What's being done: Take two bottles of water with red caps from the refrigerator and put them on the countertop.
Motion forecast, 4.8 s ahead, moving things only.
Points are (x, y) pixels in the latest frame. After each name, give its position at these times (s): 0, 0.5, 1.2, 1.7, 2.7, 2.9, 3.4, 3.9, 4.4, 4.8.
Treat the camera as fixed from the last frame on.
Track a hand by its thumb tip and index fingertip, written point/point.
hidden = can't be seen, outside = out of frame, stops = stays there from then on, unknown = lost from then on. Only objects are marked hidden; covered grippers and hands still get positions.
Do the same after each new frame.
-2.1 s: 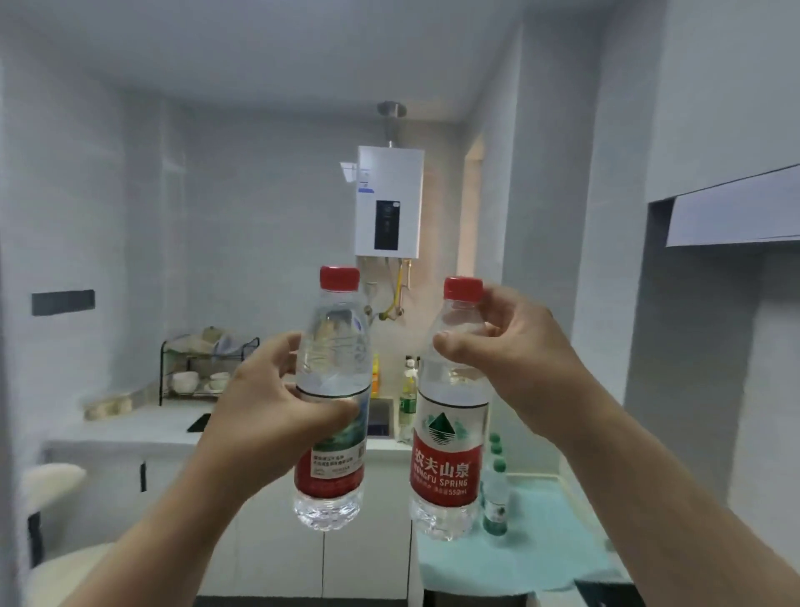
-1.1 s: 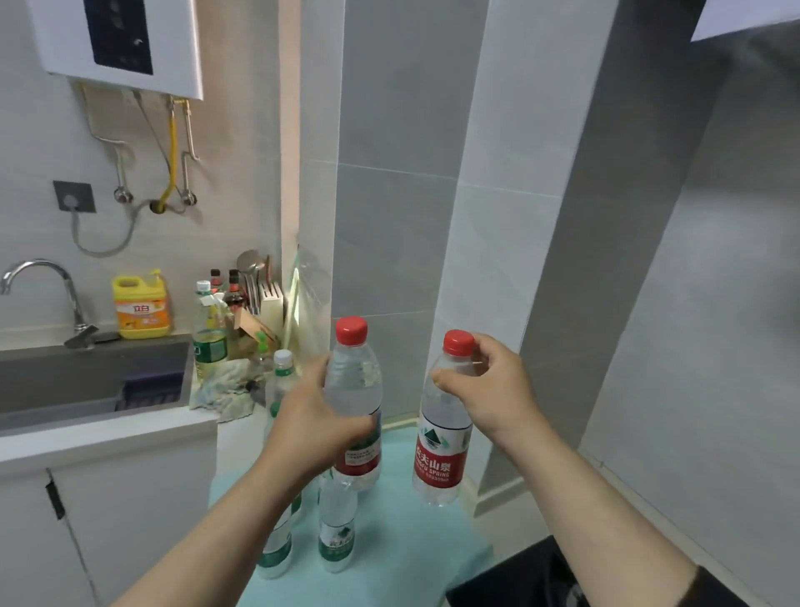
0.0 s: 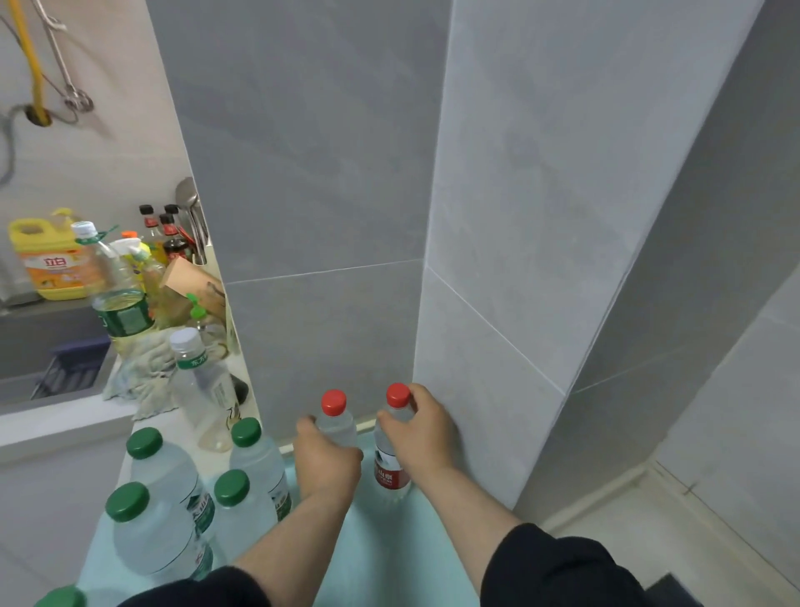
red-capped water bottle: (338, 441) (337, 447) (325, 470) stops
red-capped water bottle: (394, 444) (396, 446) (390, 464) stops
left hand: (351, 453)/(329, 427) (367, 442)/(327, 408) unknown
right hand: (379, 416)/(391, 405) (375, 420)/(393, 400) outside/(169, 100) unknown

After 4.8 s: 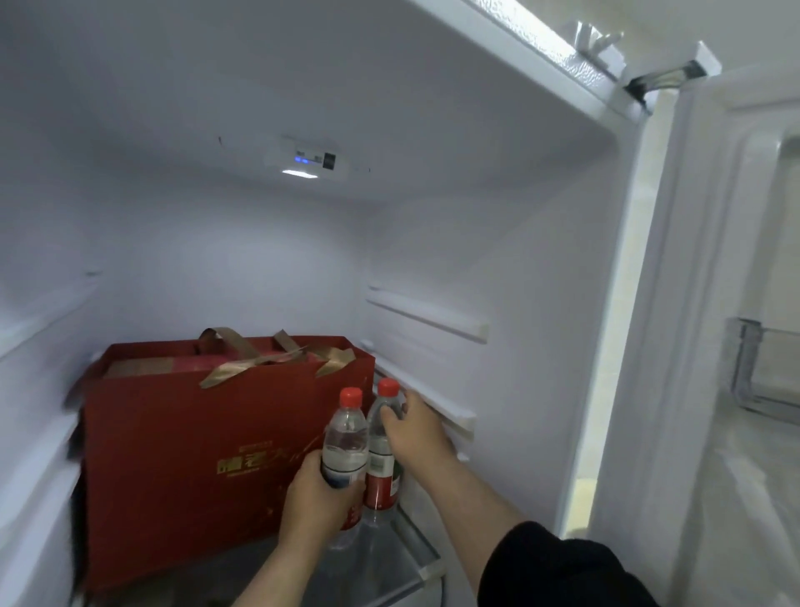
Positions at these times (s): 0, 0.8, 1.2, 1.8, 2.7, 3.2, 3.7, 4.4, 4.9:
red-capped water bottle: (345, 467) (304, 472) (382, 419) hidden hidden hidden hidden hidden hidden
red-capped water bottle: (382, 453) (379, 463) (517, 442) hidden hidden hidden hidden hidden hidden
left hand: (368, 476)/(343, 459) (331, 478)/(302, 466) (406, 450)/(373, 399) unknown
right hand: (381, 407)/(392, 387) (355, 442)/(387, 416) (483, 425)/(539, 355) unknown

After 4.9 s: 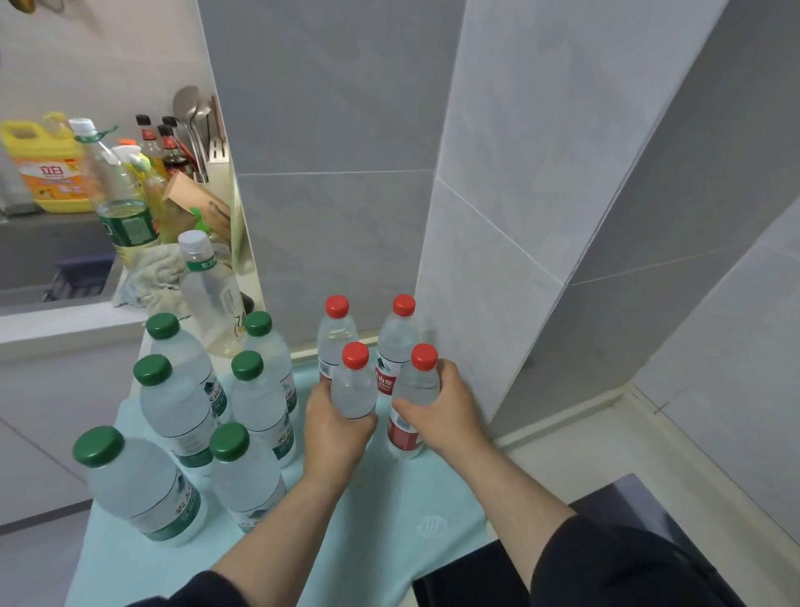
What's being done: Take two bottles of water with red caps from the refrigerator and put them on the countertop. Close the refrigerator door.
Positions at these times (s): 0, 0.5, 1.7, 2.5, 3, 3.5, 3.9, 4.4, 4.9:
red-capped water bottle: (354, 395) (354, 424) hidden hidden hidden hidden hidden hidden hidden
red-capped water bottle: (414, 402) (423, 426) hidden hidden hidden hidden hidden hidden hidden
left hand: (368, 418)/(357, 414) (304, 323)/(204, 168) unknown
right hand: (394, 404)/(416, 376) (401, 296)/(429, 228) unknown

